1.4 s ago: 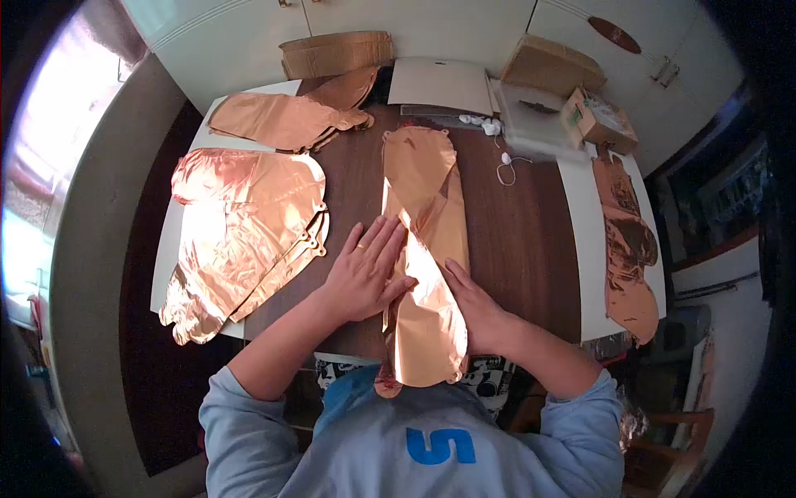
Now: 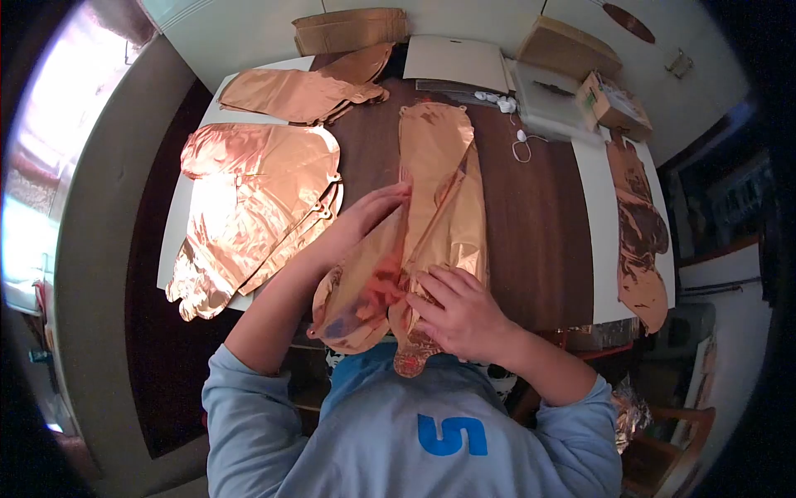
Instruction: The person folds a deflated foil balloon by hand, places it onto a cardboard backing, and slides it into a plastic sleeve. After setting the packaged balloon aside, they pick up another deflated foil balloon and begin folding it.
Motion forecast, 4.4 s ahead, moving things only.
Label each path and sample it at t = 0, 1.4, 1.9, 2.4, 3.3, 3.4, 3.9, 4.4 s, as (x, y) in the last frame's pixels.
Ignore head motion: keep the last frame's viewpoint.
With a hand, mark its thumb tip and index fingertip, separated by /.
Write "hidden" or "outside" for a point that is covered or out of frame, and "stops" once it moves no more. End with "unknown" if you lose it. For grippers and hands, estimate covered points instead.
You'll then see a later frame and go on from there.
left hand: (396, 240)/(405, 196) (428, 316)/(431, 307) (411, 258)/(409, 204) (428, 267)/(417, 206) (437, 270)/(420, 206) (437, 269)/(420, 206) (438, 270)/(422, 207) (428, 224)/(412, 170)
right hand: (424, 330)/(414, 297) (429, 319)/(423, 299) (467, 232)/(467, 198) (456, 236)/(455, 193) (451, 292)/(450, 237) (453, 291)/(451, 237) (409, 334)/(403, 316) (406, 347)/(401, 321)

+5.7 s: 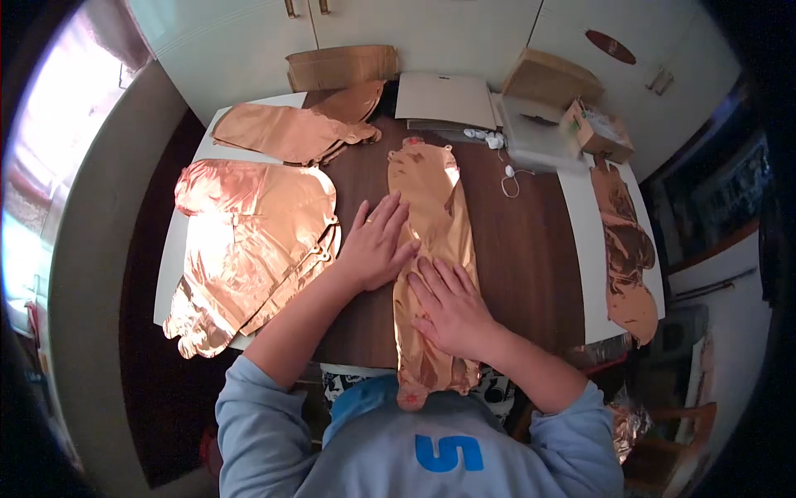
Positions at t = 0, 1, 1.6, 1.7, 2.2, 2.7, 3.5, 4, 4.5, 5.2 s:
left hand: (415, 246)/(401, 203) (441, 281)/(418, 225) (442, 282)/(422, 227) (443, 284)/(423, 230) (443, 281)/(421, 229) (436, 282)/(415, 230) (433, 238)/(410, 194) (433, 243)/(414, 196) stops
right hand: (414, 323)/(414, 275) (396, 207)/(391, 179) (403, 208)/(397, 179) (407, 203)/(402, 174) (443, 158)/(443, 133) (435, 182)/(433, 152) (463, 230)/(466, 202) (461, 227)/(466, 193) (460, 206)/(454, 184) (409, 179)/(400, 166)

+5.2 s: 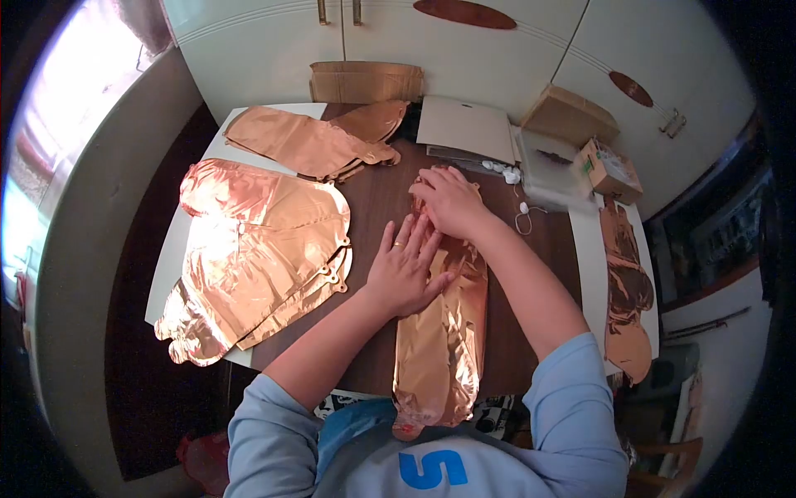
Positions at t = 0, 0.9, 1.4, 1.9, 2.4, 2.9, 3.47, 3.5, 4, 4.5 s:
left hand: (449, 274)/(435, 225) (450, 275)/(436, 227) (450, 275)/(435, 228) (443, 256)/(420, 213) (456, 260)/(429, 221) (420, 285)/(407, 240) (450, 316)/(433, 259) (450, 316)/(433, 259) (444, 298)/(437, 253) (422, 264)/(421, 256)
right hand: (425, 207)/(418, 192) (429, 208)/(422, 197) (427, 205)/(421, 195) (491, 221)/(494, 201) (460, 256)/(482, 219) unknown

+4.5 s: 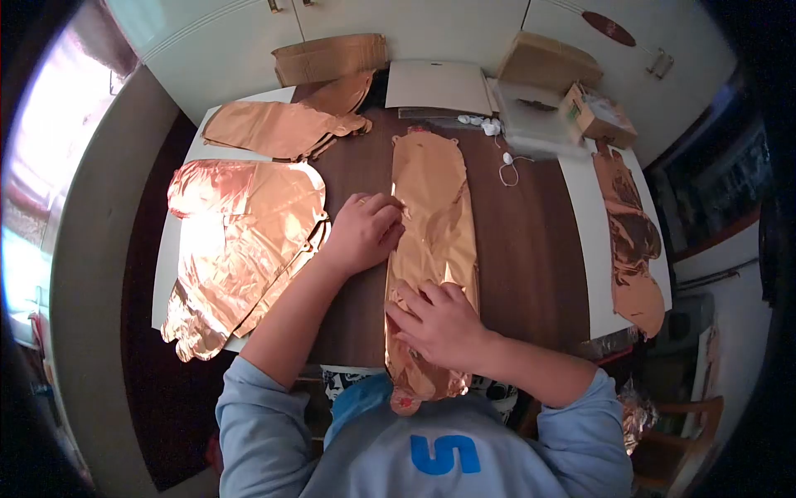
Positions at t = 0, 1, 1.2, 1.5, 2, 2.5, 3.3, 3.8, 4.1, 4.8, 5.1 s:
left hand: (402, 228)/(398, 219) (416, 235)/(409, 201) (426, 290)/(415, 234) (432, 293)/(412, 231) (434, 288)/(412, 229) (445, 287)/(437, 229) (457, 218)/(451, 171) (425, 267)/(418, 214) (428, 301)/(416, 242) stops
right hand: (402, 337)/(391, 305) (402, 375)/(392, 337) (406, 372)/(397, 335) (459, 304)/(461, 259) (450, 320)/(453, 267) (451, 323)/(451, 273) (457, 341)/(456, 291) (467, 330)/(461, 287) (468, 302)/(459, 273) (463, 112)/(462, 100) (471, 102)/(474, 102)

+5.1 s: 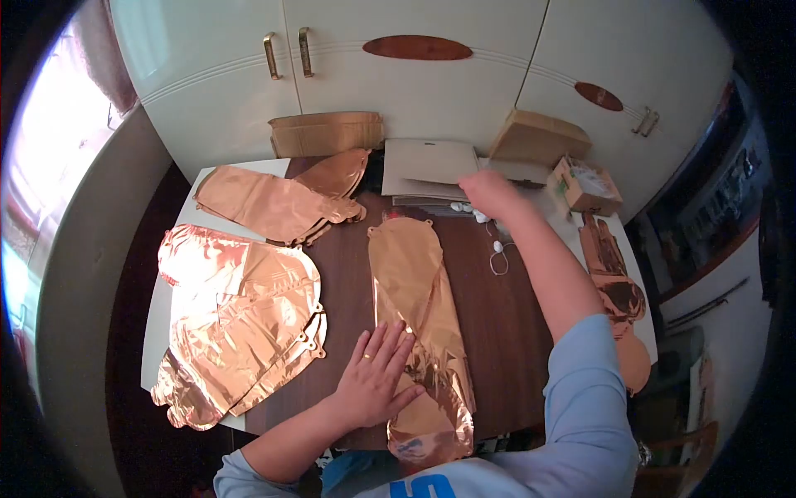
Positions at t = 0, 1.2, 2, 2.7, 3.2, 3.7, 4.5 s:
cardboard backing card printed FALL: (432, 164) (430, 168) (429, 164) (433, 169) (433, 167) (435, 164) (418, 336)
left hand: (420, 389)/(408, 336) (403, 212)/(391, 202) (417, 197)/(393, 151) (390, 211)/(366, 180) (407, 212)/(381, 188) (423, 185)/(392, 163) (385, 434)/(384, 412)
right hand: (464, 190)/(467, 188) (433, 202)/(444, 187) (427, 197)/(441, 184) (418, 200)/(436, 187) (419, 202)/(436, 192) (429, 190)/(438, 189) (455, 373)/(441, 374)

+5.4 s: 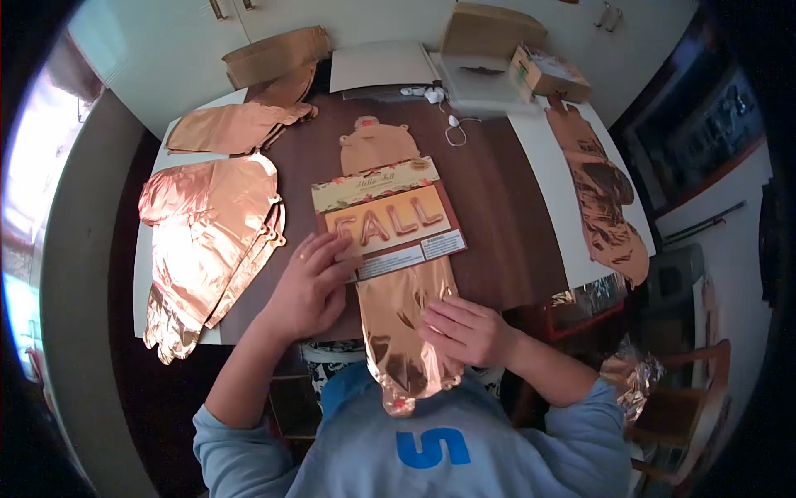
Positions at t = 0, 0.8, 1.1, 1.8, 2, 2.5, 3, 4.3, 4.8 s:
long rose-gold foil balloon: (400, 289) (411, 334) (410, 336) (381, 262) (380, 259) (381, 246) (413, 233) (403, 256) (396, 288)
cardboard backing card printed FALL: (388, 219) (388, 269) (384, 275) (380, 276) (381, 272) (386, 273) (430, 251) (401, 231) (401, 231)
left hand: (339, 289)/(358, 257) (370, 340)/(380, 316) (373, 342)/(378, 323) (368, 333)/(359, 309) (362, 340)/(376, 318) (359, 346)/(370, 323) (413, 335)/(428, 311) (329, 288)/(332, 266) (336, 338)/(361, 312)
right hand: (441, 343)/(426, 329) (459, 332)/(445, 314) (457, 323)/(446, 305) (441, 300)/(439, 271) (428, 332)/(422, 316) (428, 309)/(426, 288) (475, 277)/(455, 267) (456, 304)/(441, 298) (437, 355)/(426, 352)

